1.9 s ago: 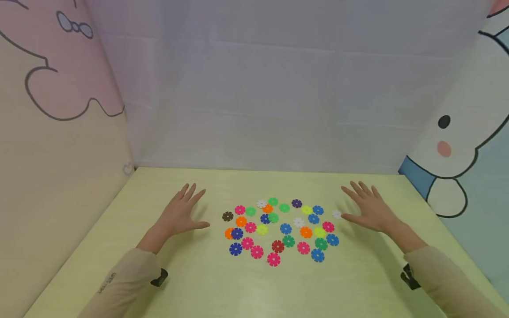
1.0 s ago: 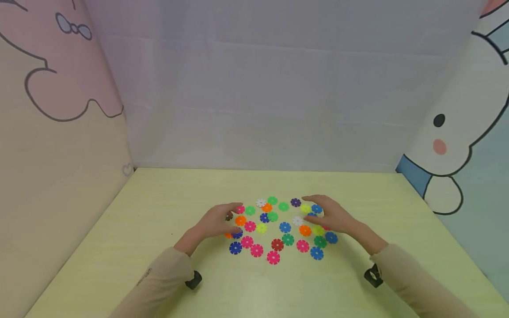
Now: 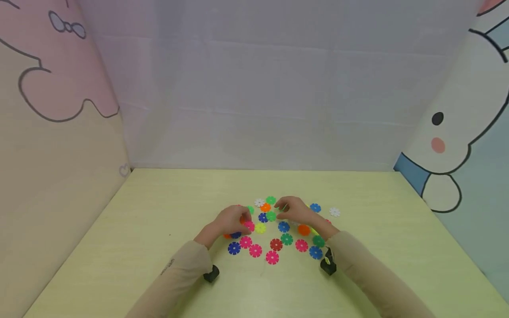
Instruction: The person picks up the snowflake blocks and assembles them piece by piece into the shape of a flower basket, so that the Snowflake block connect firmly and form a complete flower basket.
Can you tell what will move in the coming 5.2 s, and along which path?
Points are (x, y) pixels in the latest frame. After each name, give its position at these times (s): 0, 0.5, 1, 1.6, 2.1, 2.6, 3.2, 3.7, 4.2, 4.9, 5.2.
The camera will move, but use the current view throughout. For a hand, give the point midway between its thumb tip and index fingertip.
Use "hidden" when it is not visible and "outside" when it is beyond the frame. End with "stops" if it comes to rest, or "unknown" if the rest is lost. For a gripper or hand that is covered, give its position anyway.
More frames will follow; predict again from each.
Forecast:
pink snowflake block: (250, 226) (252, 225) (259, 216) (261, 213) (255, 215) (256, 218) (261, 218) (263, 218) (257, 221) (264, 220) (266, 220)
light green snowflake block: (271, 216) (271, 215) (271, 211) (268, 210) (262, 212) (256, 211) hidden hidden hidden hidden hidden
blue snowflake block: (284, 227) (284, 227) (284, 227) (284, 227) (284, 227) (283, 226) (269, 216) (269, 215) (263, 216) (272, 214) (273, 212)
dark green snowflake block: (286, 238) (286, 238) (286, 238) (286, 238) (286, 238) (286, 238) (286, 238) (286, 238) (286, 238) (276, 221) (274, 219)
left hand: (250, 228) (252, 224) (258, 214) (260, 212) (254, 212) (254, 216) (259, 216) (260, 215) (254, 218) (261, 216) (263, 216)
right hand: (274, 213) (270, 216) (270, 211) (269, 213) (277, 218) (282, 227) (270, 217) (270, 216) (283, 237) (277, 222) (274, 221)

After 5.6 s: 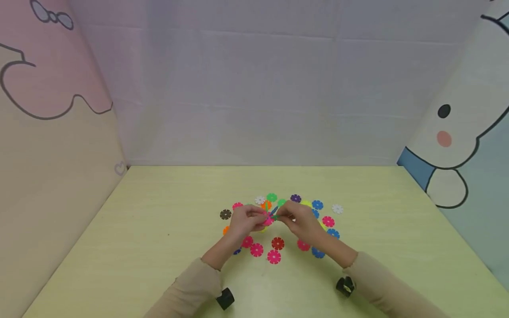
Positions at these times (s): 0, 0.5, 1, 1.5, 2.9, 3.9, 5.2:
pink snowflake block: (268, 219) (256, 220) (260, 224) (266, 216) (270, 225) (259, 223) (268, 217)
blue snowflake block: (274, 210) (261, 214) (265, 217) (268, 208) (266, 214) (253, 212) (258, 209)
dark green snowflake block: (277, 217) (265, 219) (270, 220) (274, 211) (274, 215) (259, 213) (265, 209)
pink snowflake block: (304, 245) (303, 244) (299, 241) (275, 219) (280, 222) (267, 218) (275, 209)
blue snowflake block: (317, 253) (317, 253) (317, 253) (317, 253) (317, 253) (320, 252) (276, 215)
left hand: (265, 214) (252, 218) (255, 220) (260, 212) (264, 210) (256, 214) (262, 208)
right hand: (276, 218) (299, 238) (296, 240) (275, 220) (277, 222) (316, 254) (277, 215)

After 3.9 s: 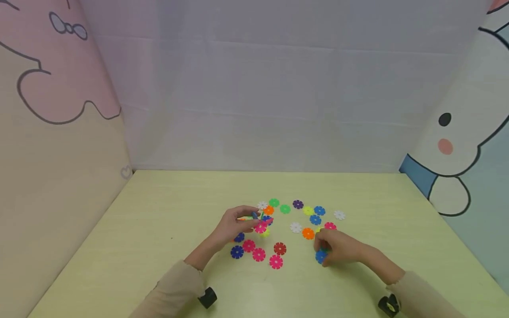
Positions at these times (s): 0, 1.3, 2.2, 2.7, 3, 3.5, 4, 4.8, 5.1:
pink snowflake block: (261, 227) (270, 221) (271, 222) (273, 223) (269, 228) (256, 227) (256, 229) (267, 221) (270, 221)
blue snowflake block: (255, 216) (260, 212) (260, 212) (261, 216) (258, 222) (245, 221) (245, 225) (254, 218) (258, 218)
dark green snowflake block: (262, 216) (267, 212) hidden hidden (264, 217) (249, 216) (250, 219) (259, 214) (262, 213)
pink snowflake block: (269, 222) (277, 212) (277, 213) (277, 214) (269, 218) (258, 216) (257, 219) (267, 213) (269, 212)
blue snowflake block: (321, 256) (278, 218) (279, 218) (282, 218) (277, 222) (265, 221) (265, 223) (274, 215) (277, 214)
yellow snowflake block: (319, 231) (319, 231) (319, 231) (319, 231) (319, 231) (319, 231) (321, 234) (300, 225) (282, 222)
right hand: (318, 259) (279, 219) (277, 220) (280, 220) (286, 222) (320, 231) (320, 233) (300, 225) (283, 223)

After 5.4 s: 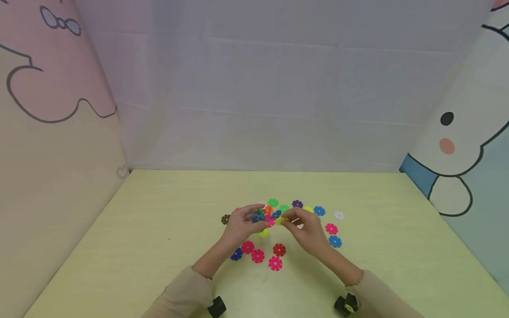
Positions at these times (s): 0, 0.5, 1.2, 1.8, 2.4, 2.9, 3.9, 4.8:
pink snowflake block: (270, 222) (269, 221) (271, 225) (255, 228) (264, 223) (269, 221) (271, 225) (259, 227)
light green snowflake block: hidden hidden (262, 234) (248, 239) (258, 236) (263, 233) (271, 238) (262, 238)
blue snowflake block: (256, 218) (257, 219) (259, 222) (241, 227) hidden hidden (262, 235) (252, 239)
dark green snowflake block: (262, 213) (261, 213) (260, 216) (244, 222) (253, 219) (256, 217) hidden hidden
pink snowflake block: (269, 213) (269, 212) (267, 216) (251, 217) (261, 215) (262, 211) (259, 219) hidden
blue snowflake block: (276, 215) (277, 212) (275, 214) (259, 217) (267, 214) (270, 209) (266, 213) (255, 217)
yellow snowflake block: (280, 221) (280, 219) (281, 221) (264, 226) (273, 220) (277, 215) (275, 215) hidden
pink snowflake block: (332, 229) (332, 229) (332, 229) (333, 229) (296, 224) (279, 222) (280, 224) (269, 225)
left hand: (266, 215) (266, 214) (267, 213) (254, 220) (262, 217) (264, 211) (267, 212) (259, 217)
right hand: (279, 222) (279, 220) (280, 221) (330, 228) (298, 225) (281, 223) (280, 223) (334, 241)

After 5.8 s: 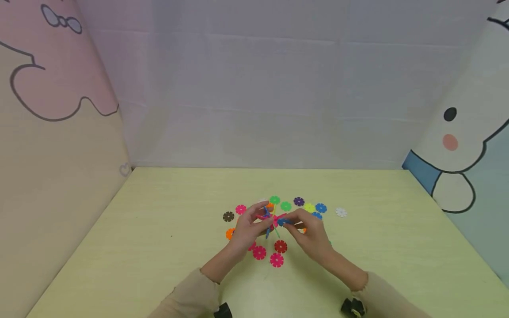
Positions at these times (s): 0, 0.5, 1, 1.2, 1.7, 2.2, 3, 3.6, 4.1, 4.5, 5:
pink snowflake block: (274, 221) (274, 219) (274, 219) (265, 218) (253, 216) (259, 214) (265, 217) (258, 210) (261, 207) (265, 210) (255, 211)
light green snowflake block: (278, 234) (279, 233) (279, 229) (272, 229) (257, 226) (266, 226) (269, 228) (263, 223) (265, 219) (255, 239) (255, 239)
blue snowflake block: (268, 233) (269, 232) (269, 232) (262, 230) (248, 227) (254, 226) (259, 228) (257, 224) (257, 222) (262, 225) (253, 225)
pink snowflake block: (262, 217) (262, 217) (260, 217) (252, 216) (241, 214) (246, 212) (253, 213) (248, 210) (250, 207) (254, 211) (244, 210)
blue snowflake block: (266, 211) (266, 210) (265, 209) (257, 209) (244, 209) (251, 206) (257, 208) (255, 203) (257, 200) (259, 203) (249, 204)
yellow snowflake block: (274, 209) (274, 209) (273, 208) (266, 207) (262, 207) (259, 206) (265, 207) (262, 201) (264, 198) (266, 202) (255, 202)
pink snowflake block: (282, 216) (281, 214) (280, 212) (272, 212) (260, 210) (267, 209) (272, 212) (271, 210) (271, 208) (271, 206) (262, 207)
blue snowflake block: (283, 222) (282, 221) (283, 220) (275, 221) (261, 219) (268, 217) (273, 221) (270, 216) (271, 214) (277, 215) (265, 215)
dark green snowflake block: (325, 245) (325, 245) (325, 245) (326, 244) (327, 242) (296, 216) (280, 205) (275, 202) (275, 200) (278, 202) (269, 202)
left hand: (270, 210) (270, 209) (268, 209) (261, 209) (247, 208) (254, 206) (260, 207) (262, 204) (265, 200) (268, 203) (257, 203)
right hand: (283, 223) (281, 225) (279, 222) (291, 221) (323, 243) (294, 216) (277, 204) (273, 202) (273, 200) (276, 200) (298, 233)

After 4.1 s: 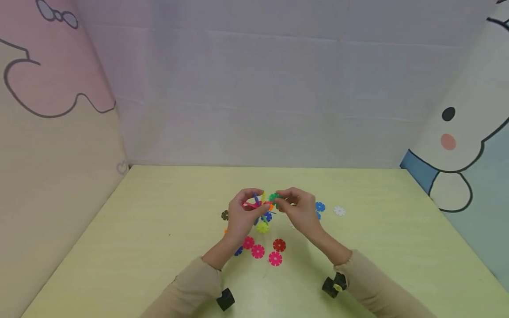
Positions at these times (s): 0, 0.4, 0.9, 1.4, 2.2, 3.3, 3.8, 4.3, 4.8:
pink snowflake block: (259, 206) (264, 209) (254, 210) (256, 214) (268, 215) (264, 214) (261, 218) (268, 218) (269, 217)
light green snowflake block: (264, 218) (254, 239) stops
blue snowflake block: (256, 199) (258, 202) (248, 203) (250, 205) (255, 211) (251, 209) (248, 212) (255, 212) (256, 213)
yellow snowflake block: (263, 197) (265, 200) (254, 200) (256, 204) (262, 206) (257, 205) (257, 207) (265, 208) (265, 207)
red snowflake block: (279, 245) (279, 245) (279, 245) (305, 253) (285, 224) (273, 221) (271, 226) (277, 228) (279, 227)
orange snowflake block: (307, 230) (307, 230) (307, 230) (307, 230) (307, 230) (307, 230) (309, 229) (290, 213) (288, 213)
left hand: (264, 199) (267, 202) (255, 201) (254, 203) (262, 207) (256, 205) (255, 207) (263, 207) (264, 207)
right hand: (272, 198) (274, 198) (297, 232) (300, 253) (283, 224) (292, 213) (307, 230) (290, 211) (286, 210)

